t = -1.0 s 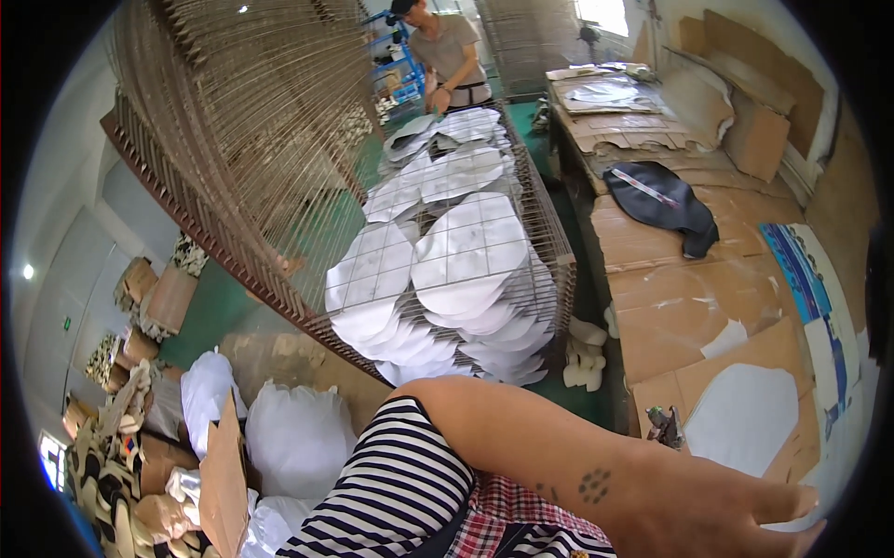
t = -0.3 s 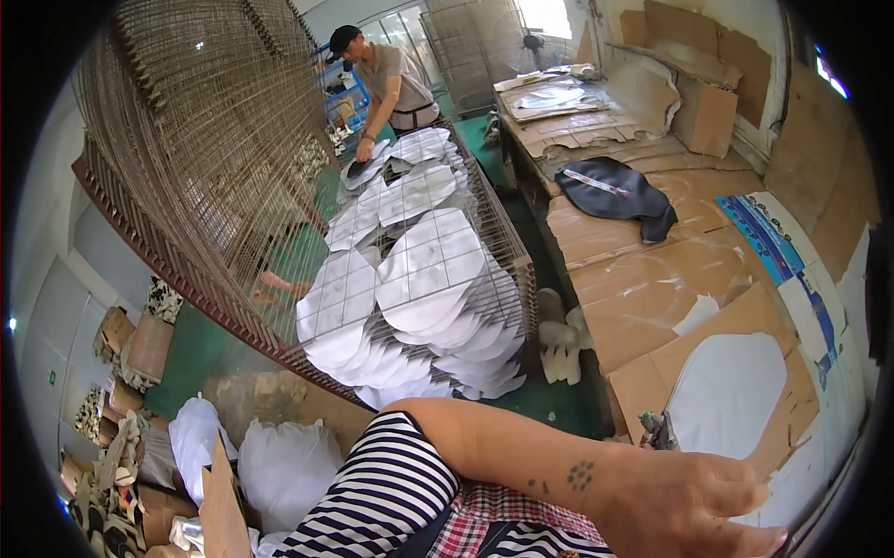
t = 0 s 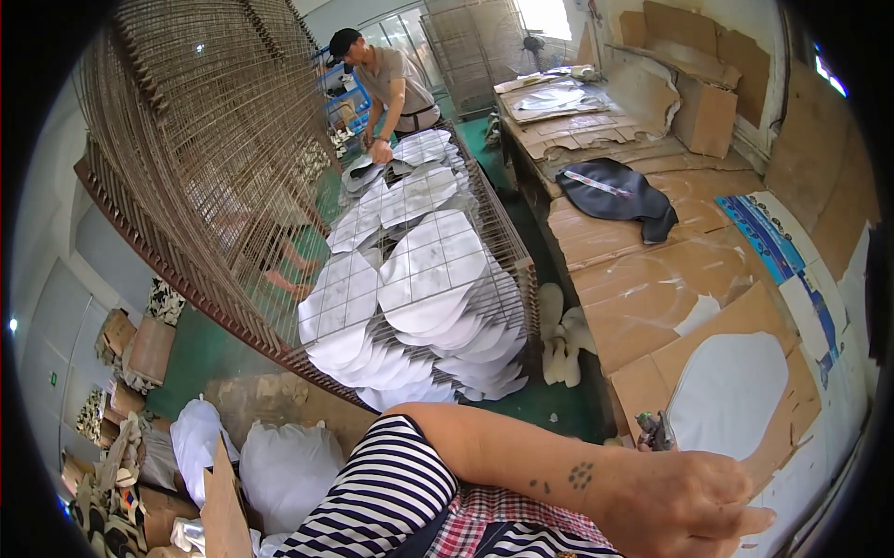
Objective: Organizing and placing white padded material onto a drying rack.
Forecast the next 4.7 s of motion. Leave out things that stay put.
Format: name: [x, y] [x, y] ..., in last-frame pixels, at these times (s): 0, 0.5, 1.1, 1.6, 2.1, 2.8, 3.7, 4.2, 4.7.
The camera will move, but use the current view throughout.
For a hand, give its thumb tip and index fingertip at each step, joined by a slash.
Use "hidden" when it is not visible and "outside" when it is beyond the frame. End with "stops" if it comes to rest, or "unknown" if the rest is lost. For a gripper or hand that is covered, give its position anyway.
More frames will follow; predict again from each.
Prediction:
metal spray gun with yellow hose: [652, 431] [650, 441] [647, 442] [645, 437] [642, 430] [639, 422] [581, 397] [507, 371] [587, 389]
hinged wire drying rack shelf: [232, 198] [232, 198] [232, 198] [232, 198] [232, 198] [232, 198] [234, 188] [246, 194] [289, 212]
left hand: [717, 556]/[724, 545] outside/[677, 545] [658, 552]/[678, 535] [660, 538]/[677, 524] [667, 524]/[688, 513] [669, 505]/[691, 492] [192, 262]/[165, 272] [203, 253]/[178, 256] [198, 256]/[172, 258]
right hand: [641, 451]/[652, 428] [635, 451]/[647, 432] [631, 452]/[642, 433] [630, 448]/[639, 429] [628, 443]/[637, 427] [629, 446]/[640, 428] [567, 413]/[578, 394] [492, 385]/[504, 366] [570, 398]/[589, 383]

